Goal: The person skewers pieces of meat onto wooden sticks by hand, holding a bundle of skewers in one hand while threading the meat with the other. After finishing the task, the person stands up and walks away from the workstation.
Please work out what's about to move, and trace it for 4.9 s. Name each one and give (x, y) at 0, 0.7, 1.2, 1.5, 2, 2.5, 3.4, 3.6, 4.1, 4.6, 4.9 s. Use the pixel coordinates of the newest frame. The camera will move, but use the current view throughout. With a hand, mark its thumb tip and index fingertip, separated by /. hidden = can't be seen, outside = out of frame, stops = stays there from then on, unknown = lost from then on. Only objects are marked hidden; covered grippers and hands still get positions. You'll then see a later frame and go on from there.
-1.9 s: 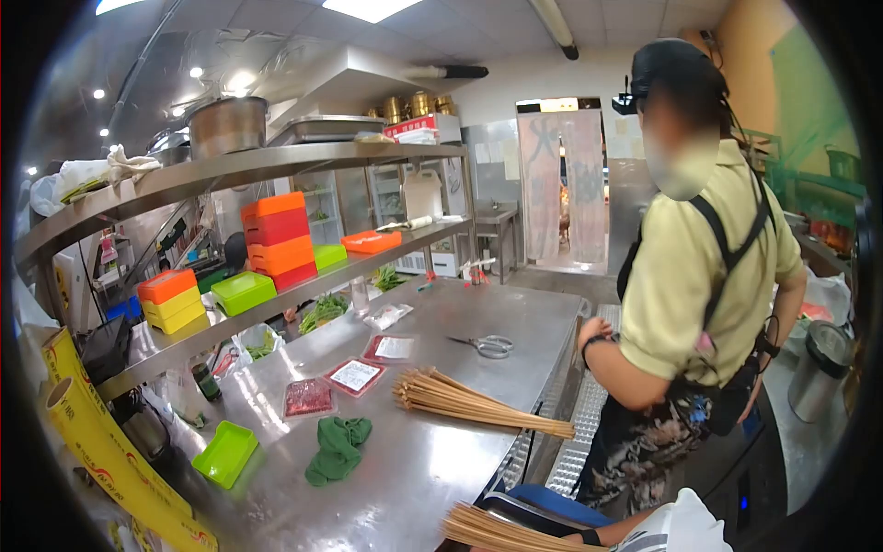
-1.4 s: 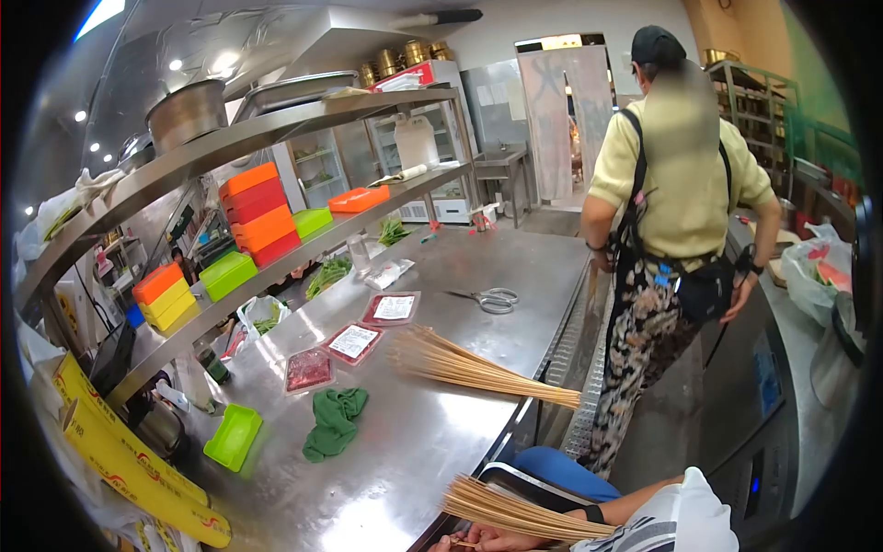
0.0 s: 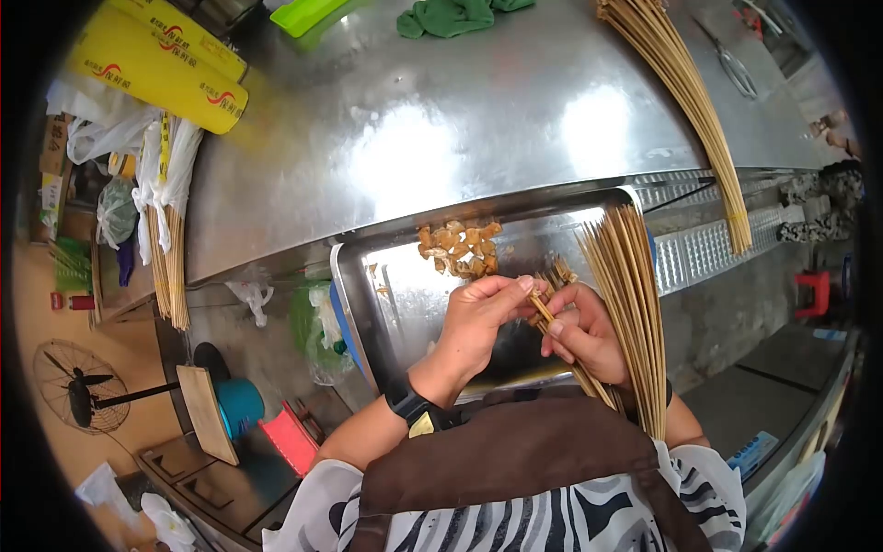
bundle of bare wooden skewers: (635, 315) (630, 307) (680, 321) (639, 346) (639, 328) (650, 323) stops
bunch of meat-tipped skewers: (579, 362) (573, 346) (620, 356) (618, 361) (615, 368) (612, 374) (584, 349) (583, 346) (595, 347) stops
small piece of meat: (535, 291) (530, 290) (564, 283) hidden hidden hidden hidden hidden hidden hidden hidden
left hand: (522, 281)/(535, 290) (523, 282)/(534, 285) (545, 273)/(552, 275) (573, 312)/(577, 302) (601, 262)/(601, 245) (599, 259)/(594, 254) (529, 272)/(525, 260) (458, 244)/(458, 226) (479, 258)/(482, 242) (490, 268)/(489, 250) (497, 271)/(497, 256)
right hand: (553, 324)/(553, 312) (554, 319)/(554, 297) (599, 350)/(582, 333) (572, 368)/(550, 361) (556, 352)/(532, 344) (555, 344)/(535, 340) (571, 316)/(560, 296) (571, 314)/(559, 289) stops

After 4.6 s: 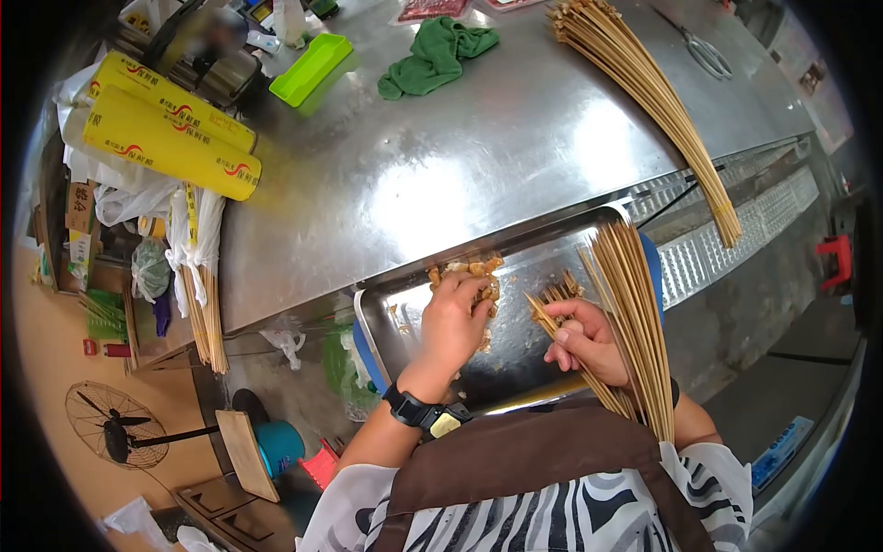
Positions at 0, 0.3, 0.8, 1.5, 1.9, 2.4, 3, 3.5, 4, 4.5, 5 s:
small piece of meat: hidden (480, 294) (515, 298) (515, 300) (512, 297) (519, 299) (509, 293) (507, 293) (509, 292) (516, 297) (528, 305)
left hand: (487, 300)/(484, 284) (492, 302)/(490, 289) (514, 310)/(512, 295) (502, 300)/(516, 288) (504, 297)/(517, 287) (516, 301)/(527, 287) (510, 295)/(520, 283) (509, 294)/(517, 282) (510, 298)/(516, 281) (515, 302)/(519, 287) (526, 307)/(531, 292)

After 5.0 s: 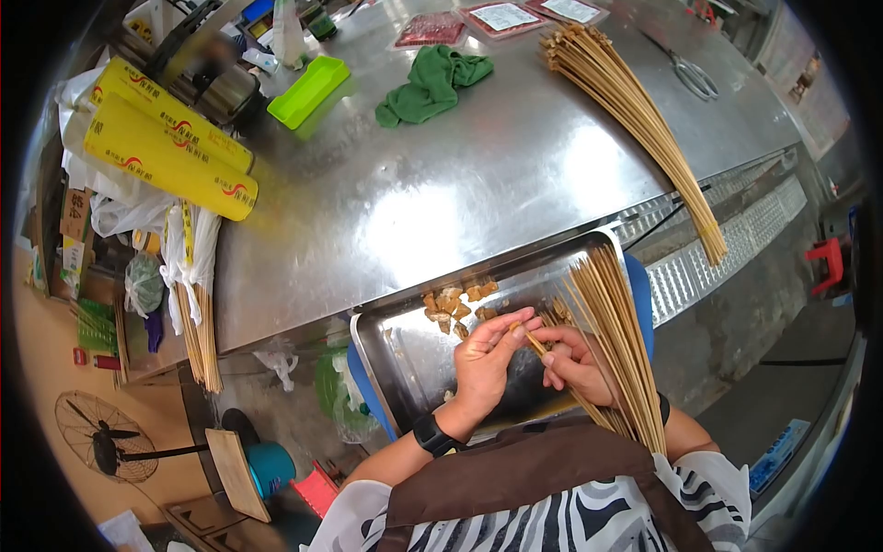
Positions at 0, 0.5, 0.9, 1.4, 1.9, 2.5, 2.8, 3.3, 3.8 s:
bundle of bare wooden skewers: (620, 345) (621, 345) (623, 345) (621, 346) (623, 349) (629, 353) (629, 349) (632, 345) (637, 342)
small piece of meat: (521, 328) (513, 320) (517, 323) (531, 332) (540, 347) hidden hidden hidden hidden
left hand: (519, 330)/(525, 316) (507, 319)/(514, 310) (507, 319)/(524, 314) (521, 325)/(536, 321) (532, 334)/(537, 340) (575, 310)/(572, 283) (565, 315)/(561, 311) (492, 321)/(488, 306) (514, 338)/(519, 326)
right hand: (548, 357)/(533, 335) (548, 361)/(534, 337) (548, 360)/(535, 338) (551, 356)/(548, 341) (553, 359)/(554, 347) (548, 373)/(536, 374) (553, 365)/(540, 363) (559, 357)/(543, 332) (564, 352)/(549, 329)

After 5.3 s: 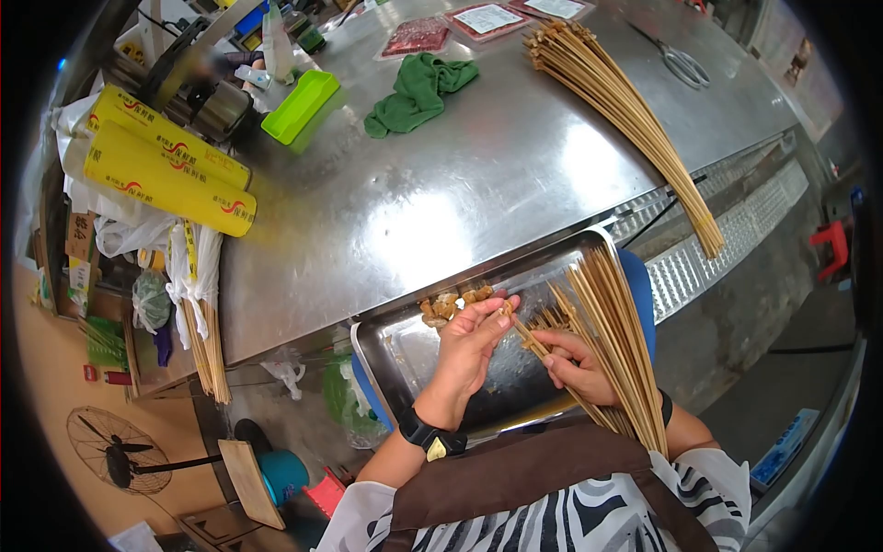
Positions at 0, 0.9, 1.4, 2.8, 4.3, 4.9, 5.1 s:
small piece of meat: (506, 308) (511, 310) (514, 312) (507, 315) (521, 323) stops
left hand: (504, 319)/(502, 303) (504, 316)/(508, 302) (510, 317)/(511, 303) (502, 314)/(502, 304) (510, 323)/(516, 315) stops

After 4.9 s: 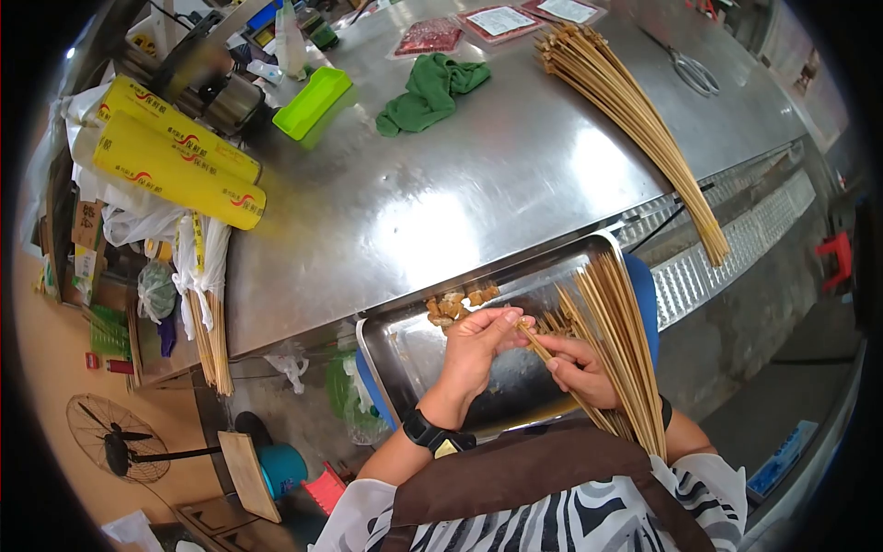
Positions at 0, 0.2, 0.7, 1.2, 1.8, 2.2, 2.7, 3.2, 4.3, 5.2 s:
bunch of meat-tipped skewers: (582, 385) (583, 385) (585, 389) (584, 390) (587, 395) (577, 381) (574, 375) (579, 374) (566, 377) (577, 376)
small piece of meat: (521, 324) (523, 325) (534, 336) (545, 343) hidden hidden hidden hidden hidden hidden
small piece of meat: hidden hidden hidden hidden hidden hidden hidden (481, 307) hidden (509, 322)
left hand: (509, 314)/(519, 311) (511, 316)/(522, 314) (524, 325)/(538, 325) (538, 339)/(542, 345) (560, 315)/(559, 294) (529, 333)/(519, 311) (467, 314)/(464, 308) (481, 308)/(475, 304) (484, 314)/(491, 310) (497, 317)/(504, 315)
right hand: (551, 366)/(534, 335) (553, 367)/(537, 334) (556, 369)/(559, 359) (556, 371)/(557, 359) (545, 388)/(533, 383) (560, 358)/(544, 342) (554, 360)/(543, 332) (560, 357)/(547, 330) (553, 366)/(543, 336) (552, 371)/(537, 345)

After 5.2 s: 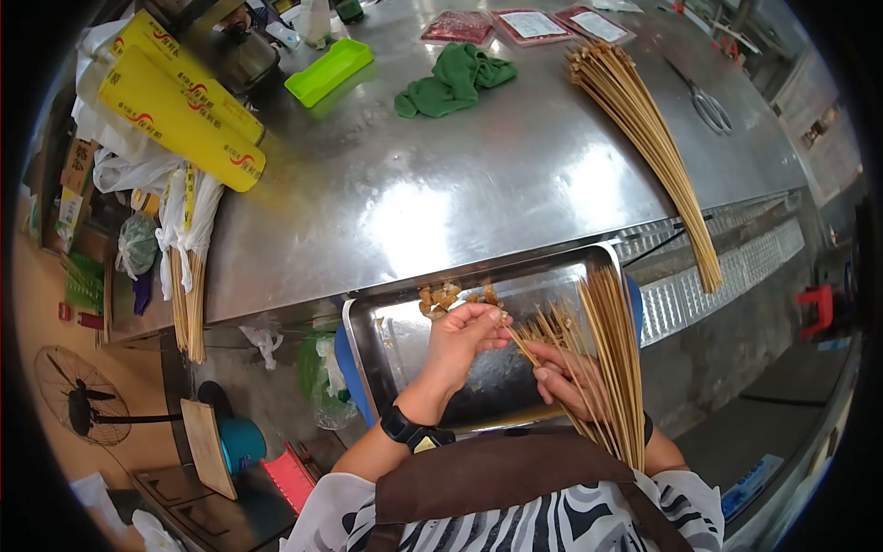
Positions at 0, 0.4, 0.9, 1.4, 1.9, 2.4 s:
left hand: (495, 313)/(501, 312) (498, 313)/(503, 313) (507, 318)/(506, 316) (513, 326)/(511, 322) (504, 315)/(515, 310) (505, 314)/(519, 314)

